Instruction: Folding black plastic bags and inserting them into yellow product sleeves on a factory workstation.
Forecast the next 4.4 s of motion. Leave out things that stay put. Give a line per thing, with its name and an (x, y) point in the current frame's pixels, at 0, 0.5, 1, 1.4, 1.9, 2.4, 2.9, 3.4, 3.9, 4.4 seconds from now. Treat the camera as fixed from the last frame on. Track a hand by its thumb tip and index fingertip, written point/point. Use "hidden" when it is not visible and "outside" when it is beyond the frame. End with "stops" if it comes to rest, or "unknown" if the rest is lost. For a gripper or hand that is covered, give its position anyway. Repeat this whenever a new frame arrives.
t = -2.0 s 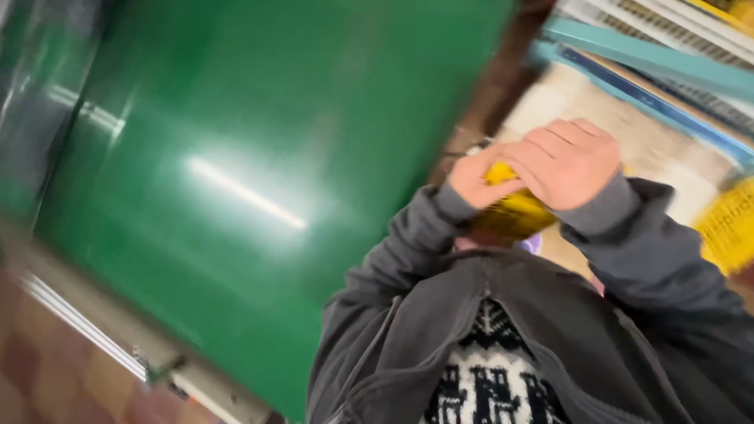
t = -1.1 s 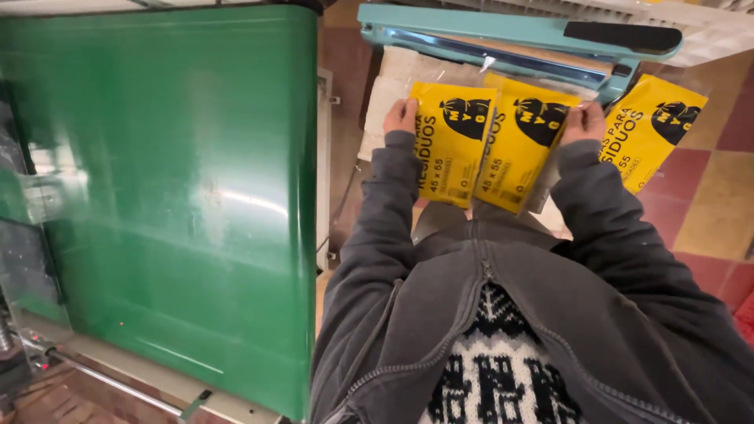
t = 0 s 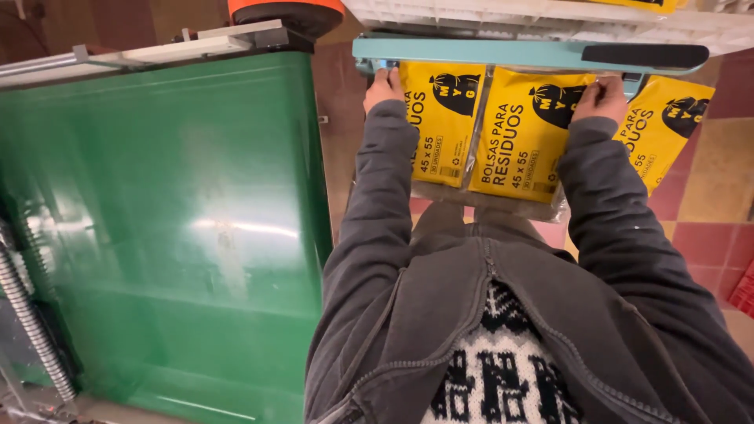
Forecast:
filled yellow bag pack: (441, 122) (429, 115) (434, 109) (431, 103) (430, 104) (432, 112) (431, 111) (431, 111) (443, 104) (453, 111)
filled yellow bag pack: (529, 134) (527, 129) (538, 121) (538, 117) (538, 117) (538, 117) (525, 117) (530, 120) (537, 122) (537, 123)
teal heat sealer arm: (530, 54) (530, 54) (511, 41) (495, 40) (500, 43) (516, 43) (501, 42) (495, 42) (519, 36) (505, 36)
left hand: (396, 67)/(390, 70) (478, 125)/(459, 100) (535, 143)/(532, 96) (515, 95)/(510, 79) (476, 97)/(424, 76) (458, 132)/(399, 118) (577, 127)/(535, 78) (557, 152)/(514, 105) (431, 99)/(393, 81) (438, 92)/(423, 81)
right hand: (599, 81)/(600, 80) (591, 83)/(592, 85) (549, 37)/(555, 26) (552, 38)/(556, 28) (556, 44)/(558, 32) (560, 45)/(560, 30) (548, 41)/(555, 27) (541, 42)/(550, 25) (567, 35)/(566, 28) (560, 104)/(589, 90)

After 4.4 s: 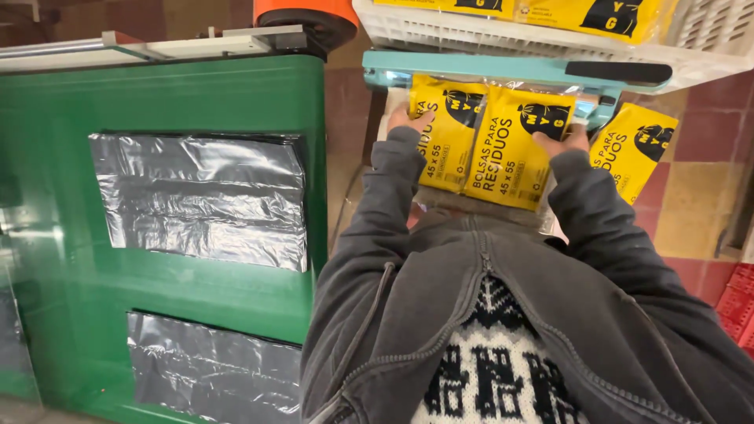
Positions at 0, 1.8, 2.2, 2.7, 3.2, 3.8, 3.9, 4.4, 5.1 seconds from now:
stack of black plastic bags: (214, 371) outside (232, 423) (220, 423) (191, 411) (204, 354) (201, 358) (223, 386) (230, 392)
left hand: (433, 113)/(420, 103) (321, 350)/(295, 353) (308, 404)/(291, 409) (304, 420)/outside outside (219, 406)/(225, 405) (219, 406)/(225, 406) (239, 394)/(240, 392) (242, 389)/(214, 401)
right hand: (540, 131)/(565, 120) (375, 65)/(371, 72) (280, 336)/(280, 327) (272, 364)/(270, 354) (230, 316)/(225, 305) (166, 314)/(147, 303) (162, 320)/(149, 312) (211, 380)/(202, 391) (236, 394)/(203, 379)

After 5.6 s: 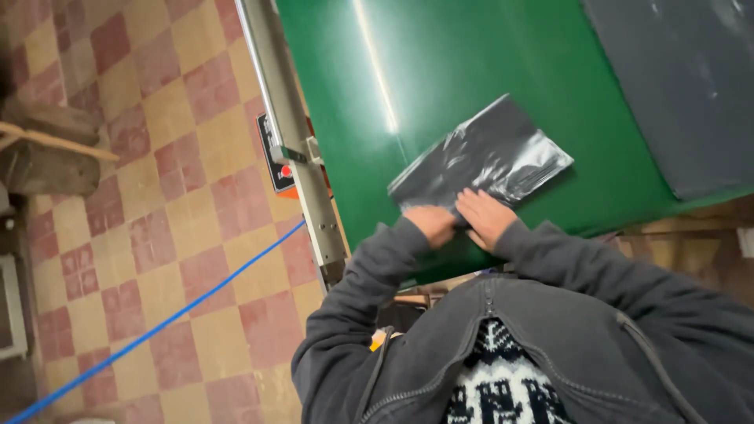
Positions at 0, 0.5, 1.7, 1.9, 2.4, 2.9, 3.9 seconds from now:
stack of black plastic bags: (483, 165) (514, 170) (506, 167) stops
stack of black plastic bags: (681, 88) (681, 88) (670, 86) (657, 89) (634, 72) (633, 70) (663, 89)
left hand: (449, 236)/(448, 226) (461, 164)/(454, 172) (696, 109)/(692, 104) (636, 67)/(629, 65) (606, 68)/(588, 73) (599, 64)/(580, 79) (644, 149)/(643, 133)
right hand: (470, 230)/(459, 204) (550, 191)/(542, 184) outside outside outside unknown

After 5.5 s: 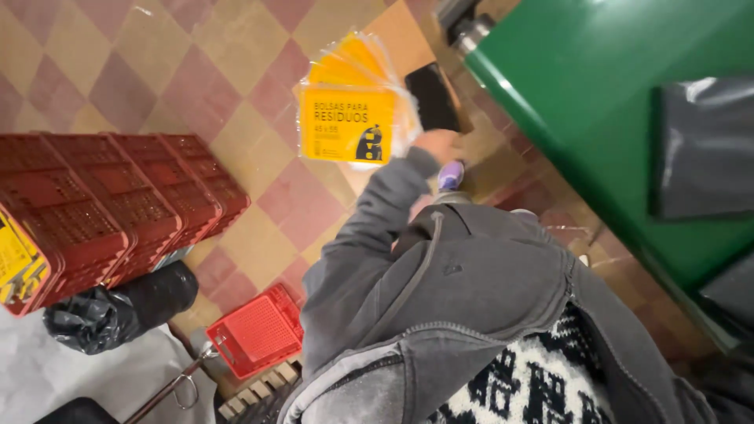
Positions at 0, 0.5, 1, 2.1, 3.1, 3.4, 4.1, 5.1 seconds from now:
stack of black plastic bags: (709, 147) (709, 147) (709, 147) (709, 147) (709, 147) (709, 147) (709, 147) (733, 136)
stack of black plastic bags: hidden hidden outside outside (739, 297) (730, 294) (719, 309) hidden
yellow printed product sleeve: (348, 125) (357, 112) (562, 18) outside outside outside outside outside
left hand: (465, 157)/(460, 149) (400, 110)/(395, 109) (582, 70)/(588, 68) outside outside outside (719, 260)/(726, 257) (729, 118)/(743, 91)

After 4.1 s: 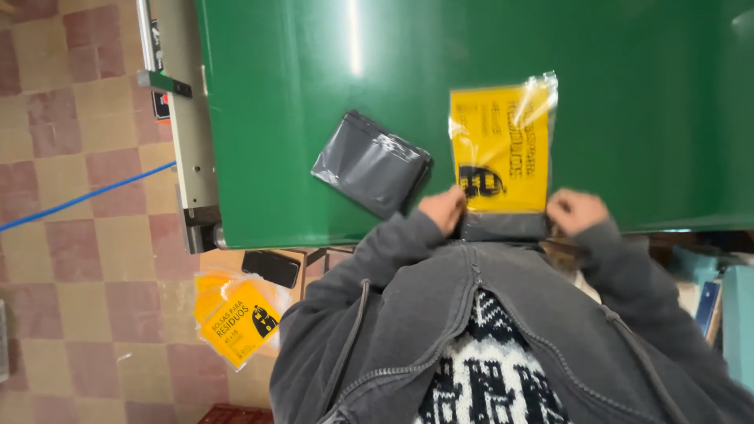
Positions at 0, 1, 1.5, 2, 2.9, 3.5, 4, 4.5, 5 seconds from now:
stack of black plastic bags: (371, 165) (357, 171) (377, 176) (393, 180) (429, 186) (419, 198) (382, 208) (373, 199) (388, 231)
yellow printed product sleeve: (502, 151) (476, 131) stops
yellow printed product sleeve: (242, 323) (242, 323) (245, 325) (229, 324) (332, 110) (333, 120) (336, 118) (338, 116) (376, 177)
left hand: (461, 206)/(461, 201) (319, 186)/(306, 174) (265, 303)/(252, 309) (229, 304)/(235, 303) (367, 160)/(361, 156) (367, 162)/(360, 150) (369, 161)/(366, 154) (315, 180)/(308, 175) (333, 222)/(327, 214)
right hand: (549, 205)/(550, 207) (362, 180)/(367, 148) unknown

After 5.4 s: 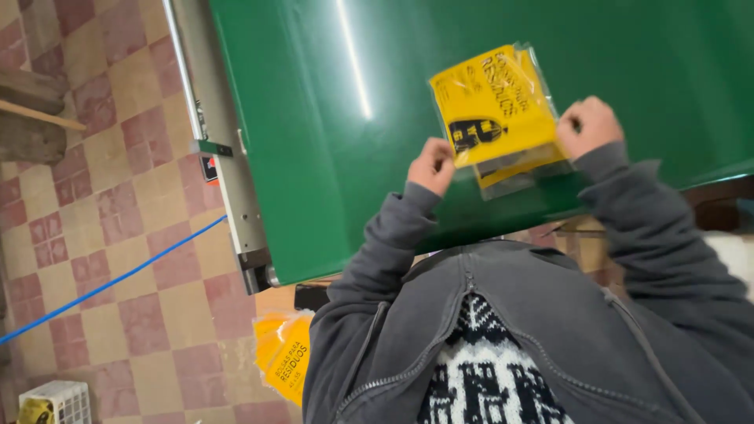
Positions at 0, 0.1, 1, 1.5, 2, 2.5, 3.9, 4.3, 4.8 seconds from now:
yellow printed product sleeve: (516, 172) hidden hidden hidden hidden hidden (701, 401) (707, 400) (740, 419)
yellow printed product sleeve: (492, 106) (500, 112) (504, 109) (617, 108) (743, 394) (719, 376) (716, 328) (711, 324) (725, 329)
left hand: (443, 153)/(443, 149) (462, 163)/(462, 155) (552, 124)/(533, 68) (612, 173)/(615, 84) (752, 368)/outside outside/(746, 325) outside/(752, 271) outside/(748, 265) outside
right hand: (563, 121)/(567, 123) (565, 134)/(569, 135) (560, 141)/(562, 145) (643, 166)/(652, 162) outside outside outside outside outside

